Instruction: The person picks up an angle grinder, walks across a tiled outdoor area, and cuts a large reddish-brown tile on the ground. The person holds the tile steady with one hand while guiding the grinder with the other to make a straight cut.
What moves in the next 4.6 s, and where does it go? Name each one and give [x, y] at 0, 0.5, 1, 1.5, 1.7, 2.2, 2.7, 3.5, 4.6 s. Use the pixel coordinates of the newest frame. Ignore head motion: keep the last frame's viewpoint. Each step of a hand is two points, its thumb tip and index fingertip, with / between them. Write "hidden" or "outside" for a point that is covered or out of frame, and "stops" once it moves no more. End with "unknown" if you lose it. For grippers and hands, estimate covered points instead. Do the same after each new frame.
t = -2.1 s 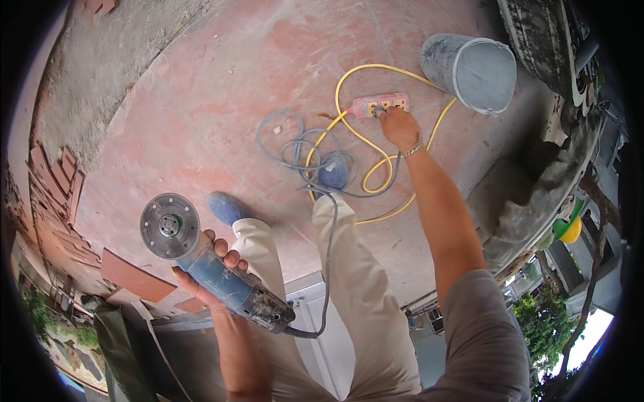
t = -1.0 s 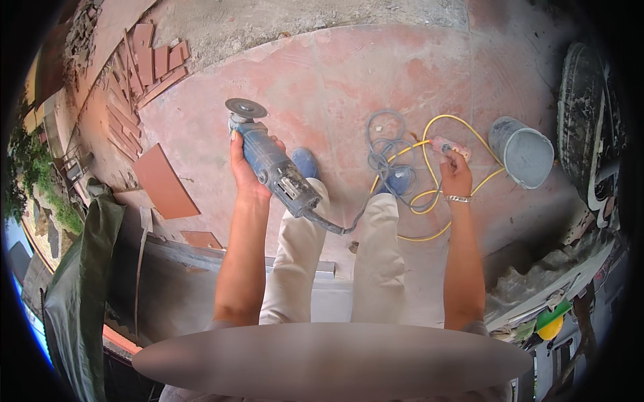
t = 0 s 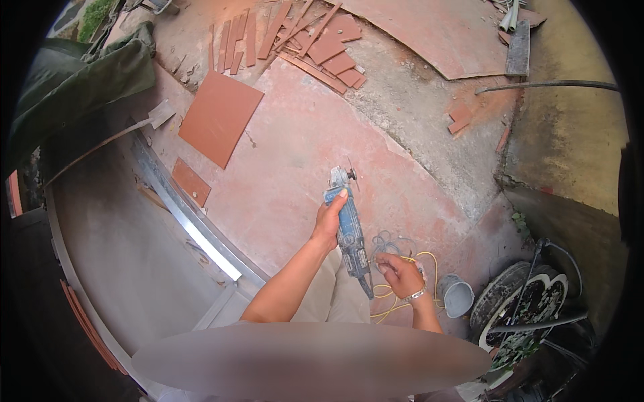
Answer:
blue angle grinder: [348, 223] [333, 227] [289, 153] [236, 97] [239, 94] [240, 91] [237, 88] [258, 81] [249, 56]
large reddish-brown square tile: [220, 118] [220, 118] [220, 118] [220, 118] [220, 118] [217, 118] [218, 102] stops
left hand: [342, 191]/[349, 199] [332, 214]/[335, 216] [265, 262]/[272, 258] [225, 235]/[235, 228] [226, 181]/[222, 169] [240, 163]/[221, 160] [227, 139]/[211, 142] [228, 144]/[210, 144] [225, 146]/[208, 143]
right hand: [376, 272]/[378, 252] [325, 266]/[344, 234] [283, 188]/[303, 161] [234, 118]/[247, 97] [238, 110]/[247, 93] [241, 104]/[246, 93] [238, 102]/[242, 93] [254, 94]/[261, 86] [245, 63]/[251, 62]

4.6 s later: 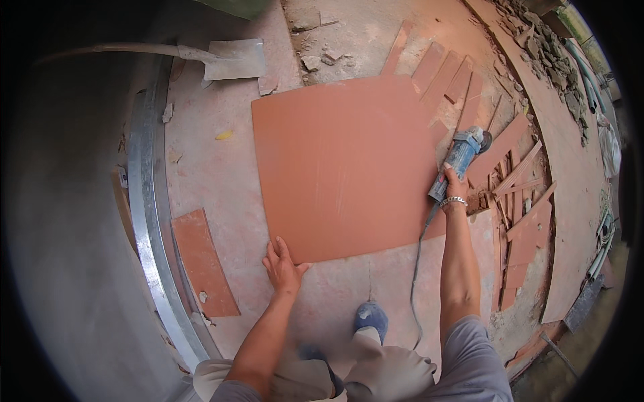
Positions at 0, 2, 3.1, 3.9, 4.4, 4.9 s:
blue angle grinder: [461, 159] [363, 160] [322, 88] stops
large reddish-brown square tile: [345, 167] [334, 156] stops
left hand: [306, 266]/[278, 237] [308, 230]/[291, 184] unknown
right hand: [447, 164]/[449, 164] [352, 191]/[365, 176] [314, 111]/[333, 100] stops

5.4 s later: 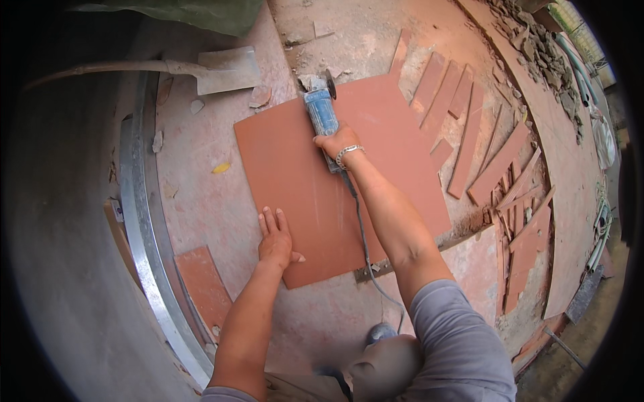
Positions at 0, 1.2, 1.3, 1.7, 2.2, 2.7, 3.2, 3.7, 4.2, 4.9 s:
blue angle grinder: [323, 116] [330, 136] [330, 136] [333, 143] [337, 153] [340, 162] [343, 171] [345, 177] [347, 185] [353, 200]
right hand: [317, 139]/[336, 129] [324, 161]/[343, 151] [325, 163]/[344, 152] [326, 171]/[347, 160] [331, 181]/[351, 168] [334, 191]/[354, 176] [337, 199]/[357, 183] [340, 207]/[359, 191] [342, 217]/[362, 198] [347, 233]/[367, 211]

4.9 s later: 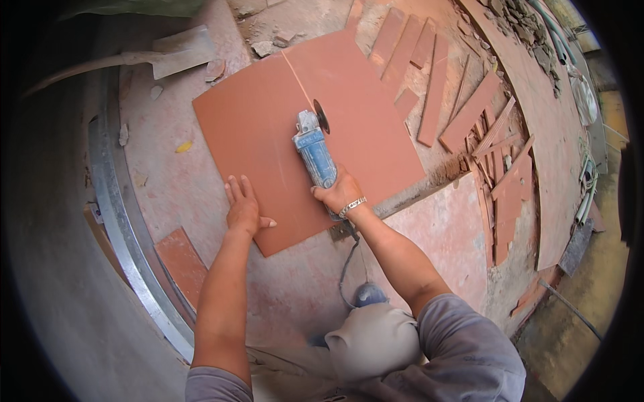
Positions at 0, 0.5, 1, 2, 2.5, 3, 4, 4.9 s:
blue angle grinder: [317, 157] [319, 165] [320, 166] [470, 207] [361, 177] [326, 169] [319, 164] [320, 164]
right hand: [315, 190]/[334, 166] [319, 197]/[336, 172] [320, 199]/[337, 174] [438, 275]/[462, 222] [357, 221]/[373, 185] [327, 208]/[343, 179] [319, 202]/[337, 174] [319, 200]/[336, 173]

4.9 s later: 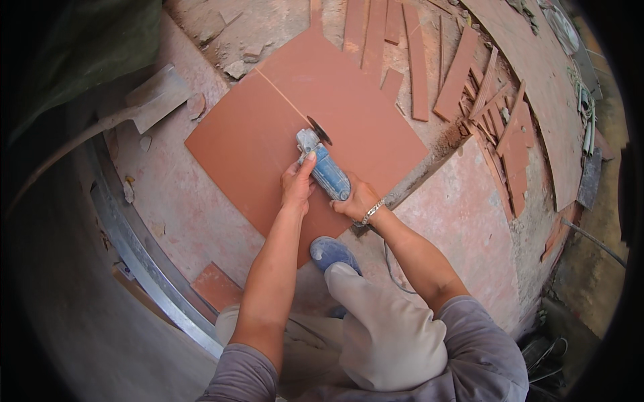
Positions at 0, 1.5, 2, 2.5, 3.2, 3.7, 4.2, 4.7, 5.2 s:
blue angle grinder: [325, 169] [335, 181] [339, 185] [339, 184] [403, 93] [398, 79] stops
left hand: [312, 152]/[312, 153] [323, 165]/[322, 166] [327, 170]/[325, 171] [330, 170]/[328, 171] [284, 223]/[257, 198] [283, 234]/[255, 199] [283, 234]/[254, 200] unknown
right hand: [334, 204]/[343, 173] [344, 214]/[351, 181] [348, 217]/[353, 185] [349, 219]/[356, 189] [395, 112]/[404, 110] [389, 91]/[400, 97] stops

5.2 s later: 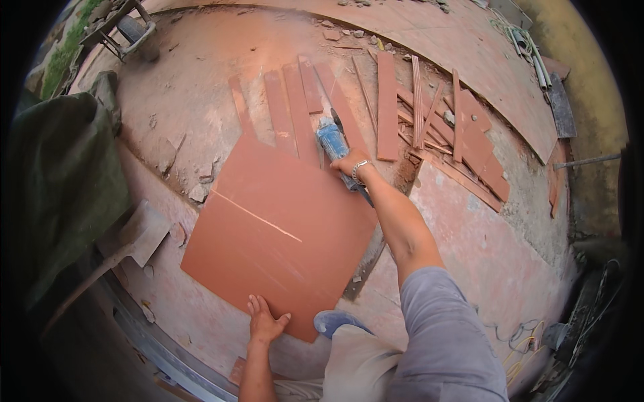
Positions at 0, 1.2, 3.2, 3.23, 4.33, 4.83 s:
blue angle grinder: [334, 146] [307, 260] [315, 267] [315, 268] [323, 268] [327, 270]
right hand: [332, 167]/[346, 163] [325, 289]/[325, 257] [334, 294]/[332, 262] [334, 293]/[332, 262] [343, 295]/[342, 263] [347, 296]/[344, 265]

